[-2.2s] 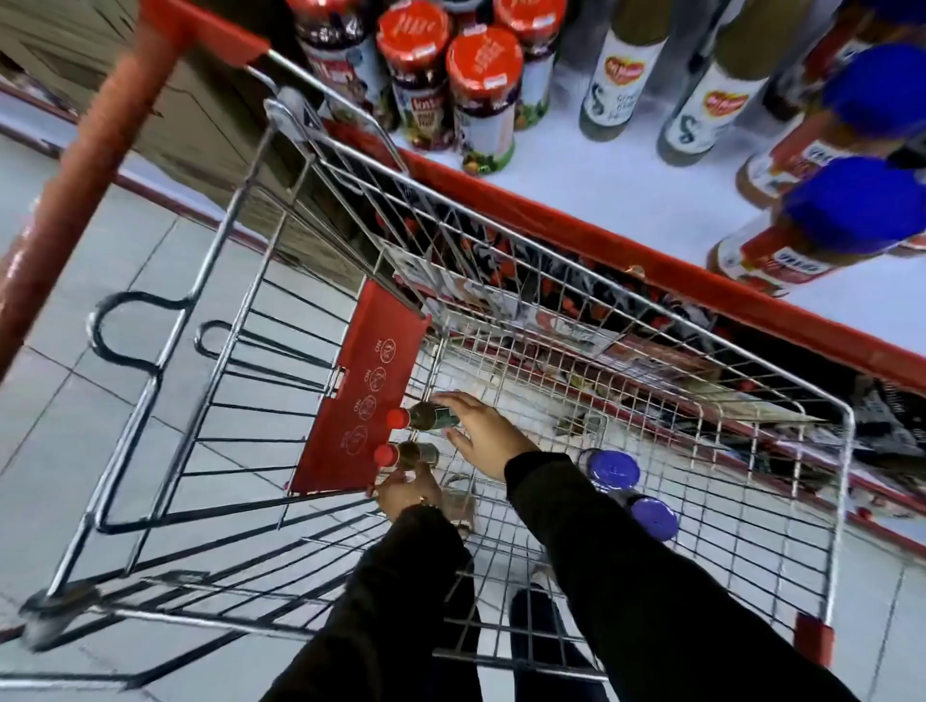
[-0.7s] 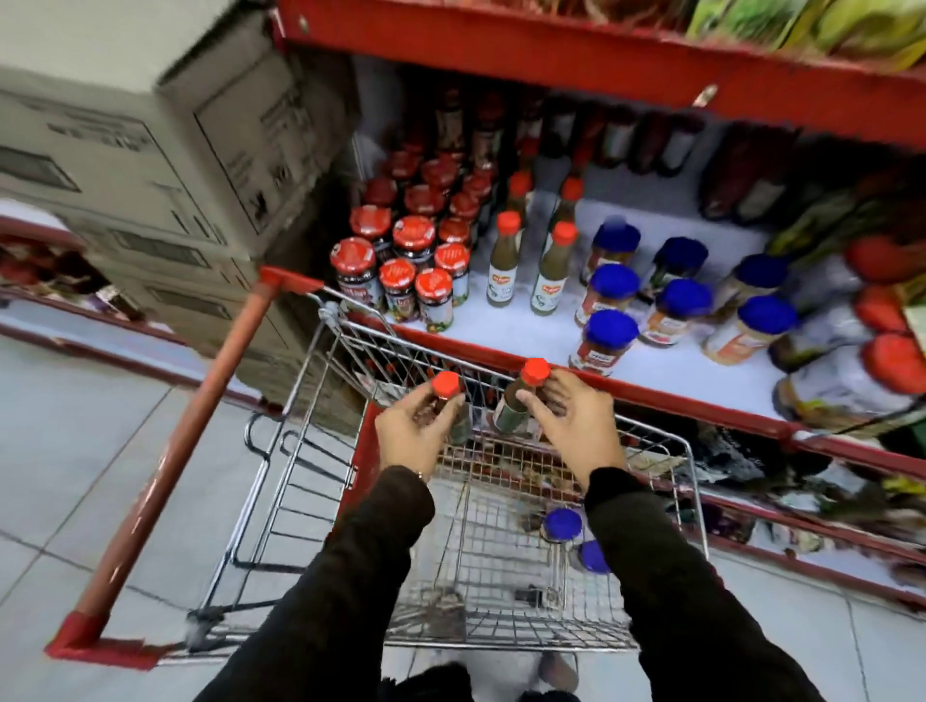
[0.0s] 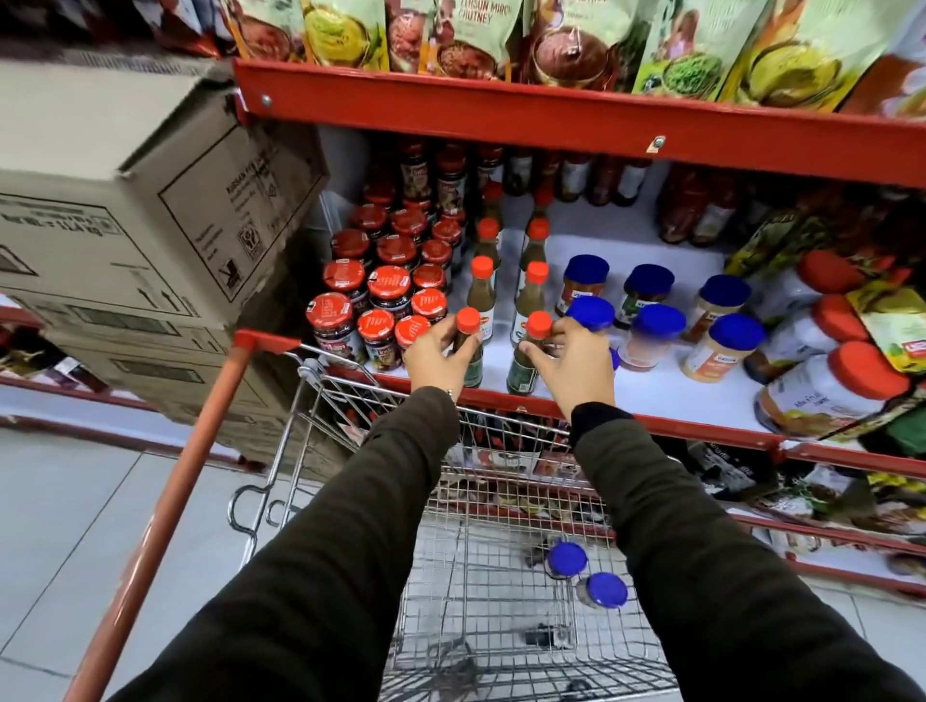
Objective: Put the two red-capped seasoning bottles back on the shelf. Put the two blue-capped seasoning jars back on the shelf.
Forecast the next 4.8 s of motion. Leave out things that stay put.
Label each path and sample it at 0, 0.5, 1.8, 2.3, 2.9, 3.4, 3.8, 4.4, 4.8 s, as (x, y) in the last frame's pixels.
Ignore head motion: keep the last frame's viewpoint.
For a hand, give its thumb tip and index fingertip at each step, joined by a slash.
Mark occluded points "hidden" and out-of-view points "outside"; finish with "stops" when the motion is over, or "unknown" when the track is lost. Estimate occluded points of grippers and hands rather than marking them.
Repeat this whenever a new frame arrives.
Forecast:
blue-capped jar with dark label: (564, 560) (564, 560) (567, 559) (574, 533) (669, 449) (660, 379) stops
blue-capped jar with orange label: (602, 591) (602, 591) (605, 576) (645, 560) (753, 464) (750, 393) (738, 392) stops
left hand: (480, 339)/(474, 320) (489, 360)/(462, 336) (572, 578)/(558, 549) (587, 556)/(555, 521) (694, 471)/(653, 434) (683, 399)/(644, 370) (680, 402)/(643, 371) (637, 402)/(605, 356) (501, 346)/(458, 304)
right hand: (523, 347)/(541, 340) (527, 377)/(550, 351) (603, 603)/(604, 566) (634, 582)/(644, 546) (756, 486)/(766, 449) (748, 410)/(769, 382) (743, 413)/(760, 380) (673, 404)/(707, 354) (556, 359)/(573, 326)

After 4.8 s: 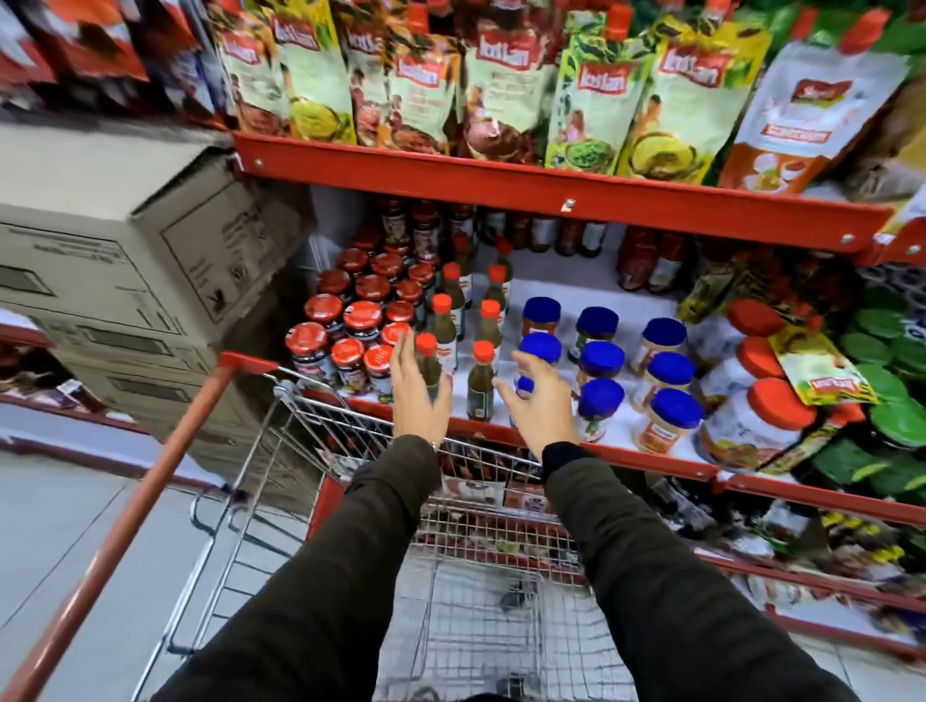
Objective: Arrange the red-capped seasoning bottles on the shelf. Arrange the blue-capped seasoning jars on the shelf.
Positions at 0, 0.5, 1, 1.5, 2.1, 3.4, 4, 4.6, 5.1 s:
left hand: (446, 369)/(411, 332) (432, 369)/(425, 354) (441, 365)/(424, 344) (440, 368)/(422, 359) (434, 372)/(425, 356) (441, 382)/(412, 348) (594, 412)/(578, 402) (596, 383)/(608, 395) (594, 412)/(582, 406)
right hand: (494, 382)/(513, 355) (473, 372)/(483, 360) (463, 374)/(480, 355) (473, 378)/(479, 358) (472, 375)/(480, 360) (508, 378)/(510, 353) (631, 386)/(628, 379) (645, 397)/(617, 395) (668, 425)/(636, 422)

